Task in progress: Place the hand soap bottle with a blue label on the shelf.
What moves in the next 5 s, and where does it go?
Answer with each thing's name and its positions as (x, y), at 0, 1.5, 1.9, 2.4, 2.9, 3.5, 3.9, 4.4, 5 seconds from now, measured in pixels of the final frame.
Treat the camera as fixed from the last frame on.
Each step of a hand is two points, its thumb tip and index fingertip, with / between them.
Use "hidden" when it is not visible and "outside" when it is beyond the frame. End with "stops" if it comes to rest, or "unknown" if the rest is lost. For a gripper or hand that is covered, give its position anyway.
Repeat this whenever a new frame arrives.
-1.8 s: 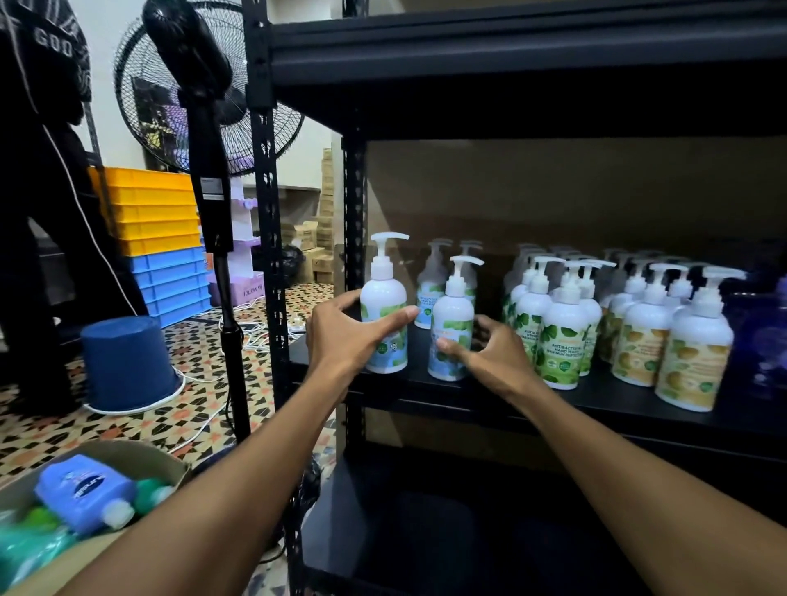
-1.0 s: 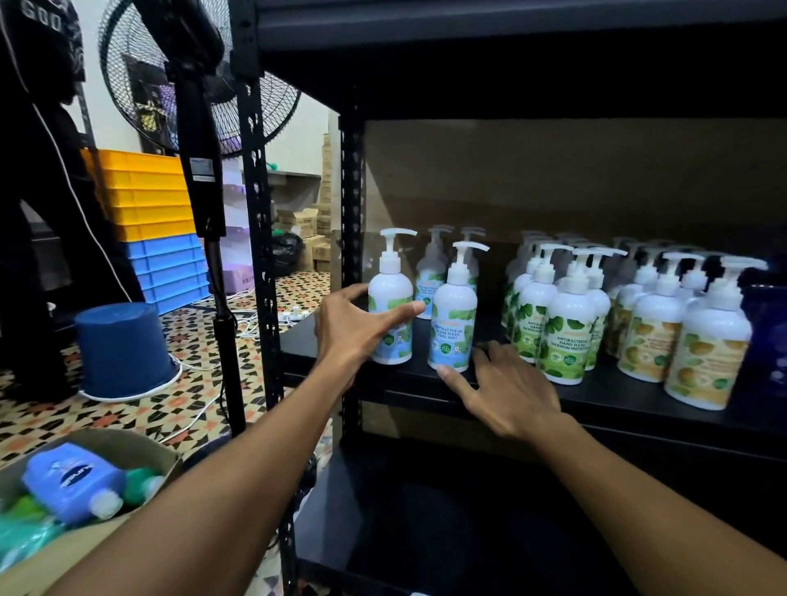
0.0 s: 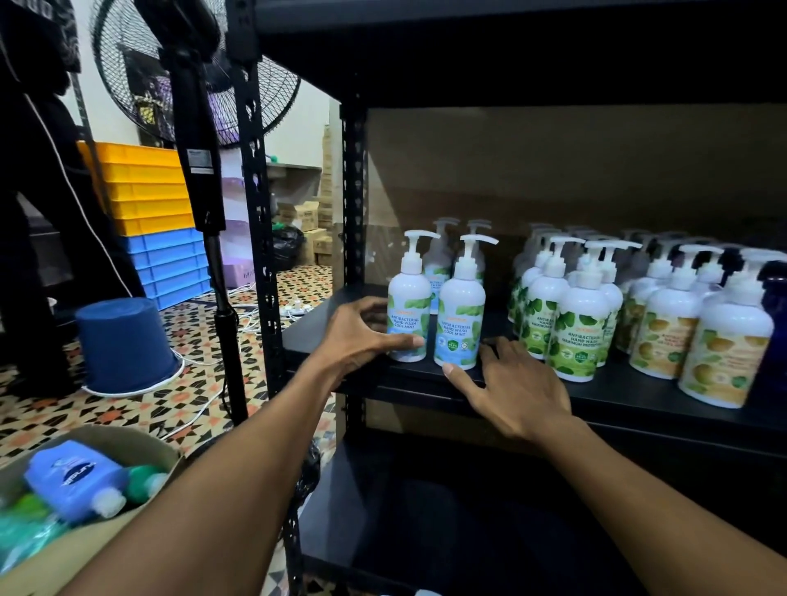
white pump soap bottle with blue label: (409, 306) (411, 306) (411, 306) (412, 305) (417, 301) (431, 285) stops
white pump soap bottle with blue label: (461, 312) (464, 289) stops
left hand: (421, 345)/(397, 311) (418, 342)/(400, 315) (421, 341)/(401, 314) (421, 342)/(400, 314) (426, 334)/(407, 310) (444, 311)/(420, 296) (447, 307)/(420, 292) (443, 310)/(427, 293) (435, 335)/(418, 296)
right hand: (449, 363)/(477, 349) (453, 313)/(473, 309) (455, 311)/(474, 309) (457, 324)/(484, 319) (459, 343)/(475, 342) (456, 343)/(472, 340) (457, 344)/(472, 343) (457, 344)/(472, 341) (457, 352)/(473, 343)

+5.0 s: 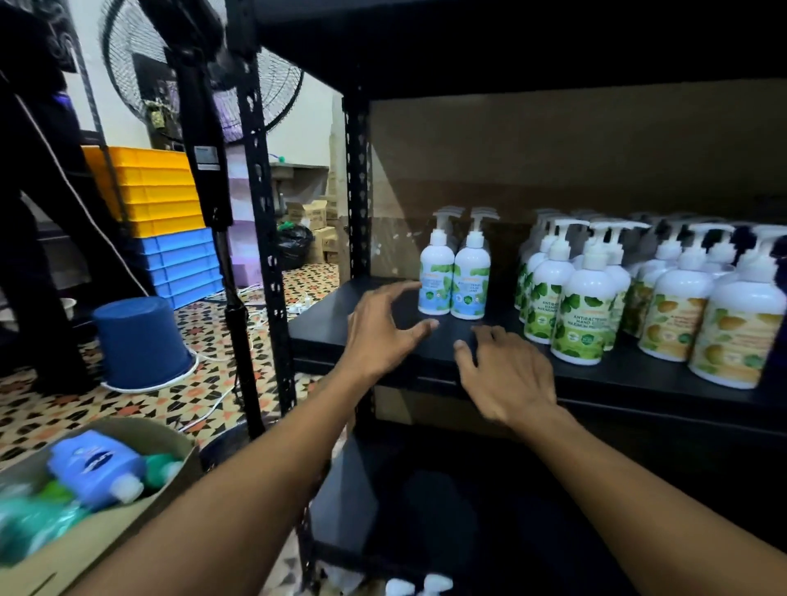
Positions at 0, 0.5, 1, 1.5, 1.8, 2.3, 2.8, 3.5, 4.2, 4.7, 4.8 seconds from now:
white pump soap bottle with blue label: hidden outside outside outside outside (380, 346) (388, 311) (377, 324) (377, 324) (409, 285) (411, 284)
white pump soap bottle with blue label: hidden outside outside outside outside (484, 306) (465, 300) stops
left hand: (438, 322)/(421, 284) (371, 590)/(356, 543) outside outside outside (414, 360)/(373, 323) (420, 318)/(379, 296) (412, 329)/(369, 309) (407, 328)/(367, 310) (437, 292)/(397, 276) (436, 291)/(401, 275)
right hand: (460, 339)/(477, 330) outside/(466, 550) outside outside outside/(449, 584) (445, 298)/(497, 296) (427, 291)/(481, 285) (441, 330)/(468, 303) (455, 347)/(485, 339) (448, 357)/(485, 335) (449, 355)/(486, 334)

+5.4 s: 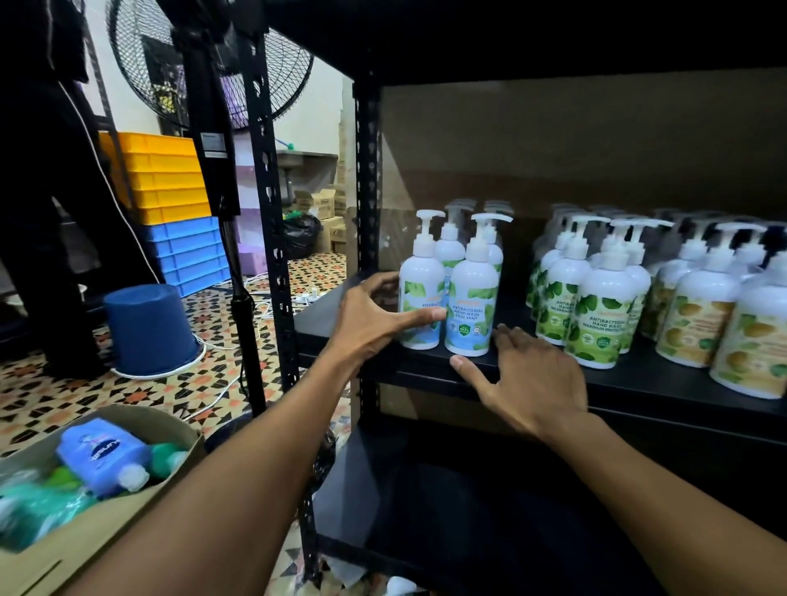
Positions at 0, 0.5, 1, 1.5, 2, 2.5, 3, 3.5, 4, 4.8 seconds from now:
white pump soap bottle with blue label: (472, 296) (472, 296) (472, 296) (472, 296) (472, 296) (475, 294) (477, 280) stops
left hand: (445, 318)/(412, 285) (430, 325)/(402, 287) (433, 321)/(407, 286) (433, 324)/(409, 295) (434, 325)/(411, 296) (434, 324)/(413, 296) (431, 325)/(411, 298) (431, 325)/(411, 298) (433, 325)/(413, 298) (438, 319)/(412, 286)
right hand: (456, 356)/(498, 323) (454, 357)/(498, 327) (453, 355)/(498, 326) (453, 354)/(495, 323) (453, 347)/(491, 318) (453, 316)/(495, 297) (460, 303)/(485, 294) (464, 299)/(491, 294) (463, 300)/(491, 297) (479, 338)/(500, 341)

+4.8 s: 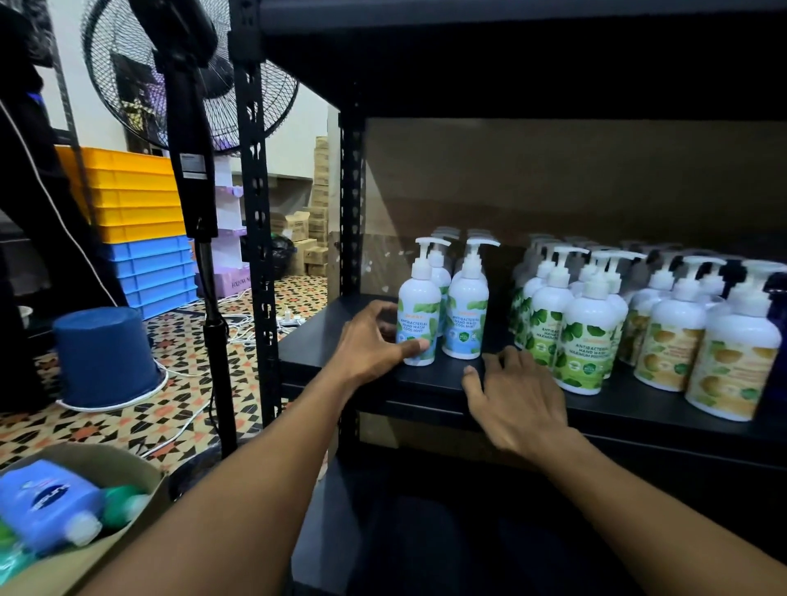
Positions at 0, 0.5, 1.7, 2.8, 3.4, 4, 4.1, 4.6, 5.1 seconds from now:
white pump soap bottle with blue label: (418, 312) (427, 304) (428, 303) (427, 293) stops
white pump soap bottle with blue label: hidden hidden hidden outside outside outside outside (435, 350) (458, 326)
left hand: (429, 346)/(400, 313) (441, 330)/(414, 309) (441, 332)/(420, 316) (411, 376)/(405, 343) outside outside outside (451, 364)/(415, 333) (485, 332)/(436, 311)
right hand: (470, 365)/(488, 367) (470, 367)/(487, 354) (471, 370)/(488, 358) (470, 404)/(470, 374) outside outside outside (492, 368)/(484, 342) (490, 379)/(496, 359)

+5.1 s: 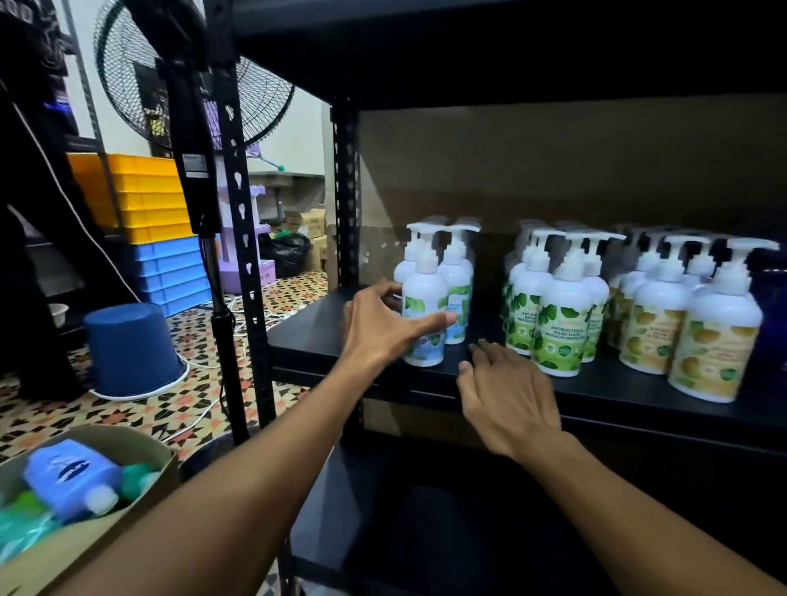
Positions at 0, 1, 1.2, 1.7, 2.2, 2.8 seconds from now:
left hand: (456, 314)/(413, 296) (439, 346)/(400, 307) (433, 342)/(395, 309) (432, 338)/(399, 307) (434, 336)/(399, 306) (433, 339)/(402, 312)

